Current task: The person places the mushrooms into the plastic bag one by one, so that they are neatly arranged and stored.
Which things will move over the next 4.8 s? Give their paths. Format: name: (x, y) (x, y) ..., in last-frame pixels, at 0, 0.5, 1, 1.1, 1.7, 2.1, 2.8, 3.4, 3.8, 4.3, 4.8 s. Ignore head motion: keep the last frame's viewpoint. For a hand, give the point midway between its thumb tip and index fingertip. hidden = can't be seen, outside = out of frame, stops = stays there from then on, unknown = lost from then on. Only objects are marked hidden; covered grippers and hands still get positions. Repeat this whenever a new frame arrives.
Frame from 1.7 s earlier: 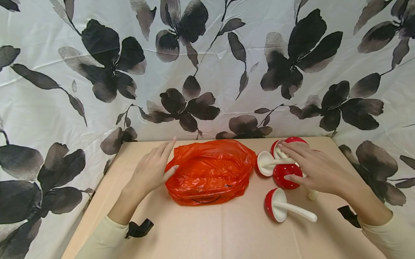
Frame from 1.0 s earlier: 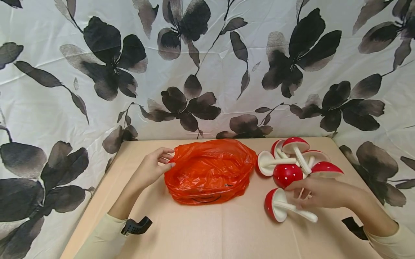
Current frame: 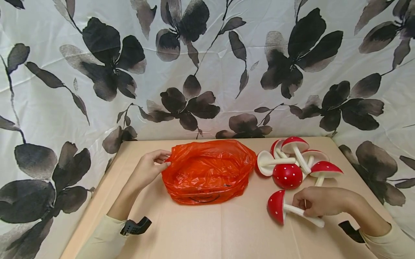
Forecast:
red and white toy mushroom: (287, 208) (281, 203) (274, 188) (273, 184) (267, 169) (257, 163) (241, 154) (221, 156) (209, 164) (198, 169) (188, 175)
right hand: (302, 217) (292, 208) (283, 193) (281, 189) (273, 174) (264, 167) (244, 156) (228, 160) (217, 166) (206, 172) (196, 179)

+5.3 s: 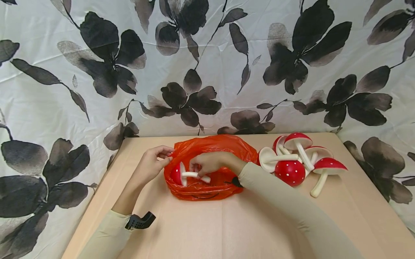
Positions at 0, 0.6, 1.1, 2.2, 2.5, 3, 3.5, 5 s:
right hand: (194, 177) (195, 173) (208, 166) (252, 155) (259, 155) (270, 156) (277, 159) (282, 157)

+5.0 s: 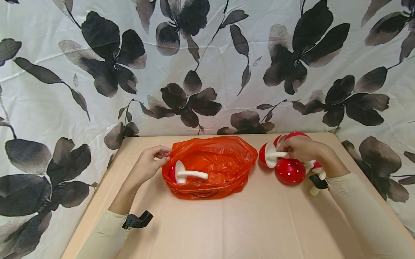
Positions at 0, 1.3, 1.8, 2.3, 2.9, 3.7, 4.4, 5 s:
red and white toy mushroom: (274, 155) (267, 142) (255, 139) (245, 136) (233, 140) (216, 145) (205, 154) (198, 156)
right hand: (281, 158) (274, 147) (262, 145) (253, 143) (239, 147) (222, 152) (209, 160) (202, 161)

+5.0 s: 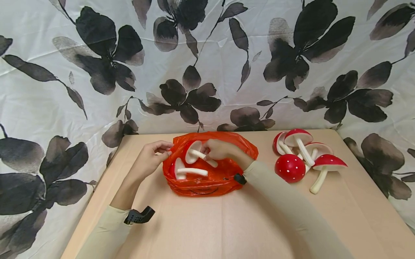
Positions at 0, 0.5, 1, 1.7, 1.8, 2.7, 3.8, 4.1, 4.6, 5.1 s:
right hand: (202, 159) (197, 161) (191, 163) (200, 159) (203, 158) (244, 142) (290, 136) (297, 136) (302, 140) (302, 141)

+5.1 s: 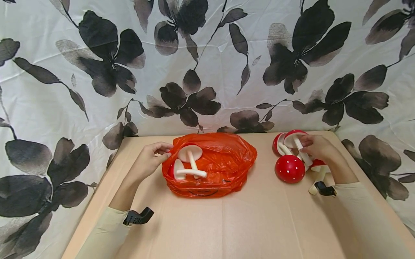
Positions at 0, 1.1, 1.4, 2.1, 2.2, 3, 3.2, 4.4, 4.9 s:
red and white toy mushroom: (298, 143) (297, 134) (290, 130) (270, 130) (267, 130) (243, 136) (233, 138) (194, 152) (189, 156)
right hand: (301, 145) (298, 137) (290, 131) (271, 132) (268, 133) (244, 139) (235, 141) (194, 157) (188, 162)

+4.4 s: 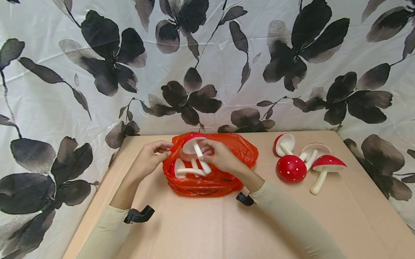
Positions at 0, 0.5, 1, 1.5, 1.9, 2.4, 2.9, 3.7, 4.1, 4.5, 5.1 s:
red and white toy mushroom: (197, 148) (192, 152) (190, 157) (189, 159) (189, 161) stops
right hand: (197, 153) (191, 158) (190, 166) (192, 174) (192, 175) (204, 173) (218, 162) (243, 152) (259, 148) (275, 145) (287, 151)

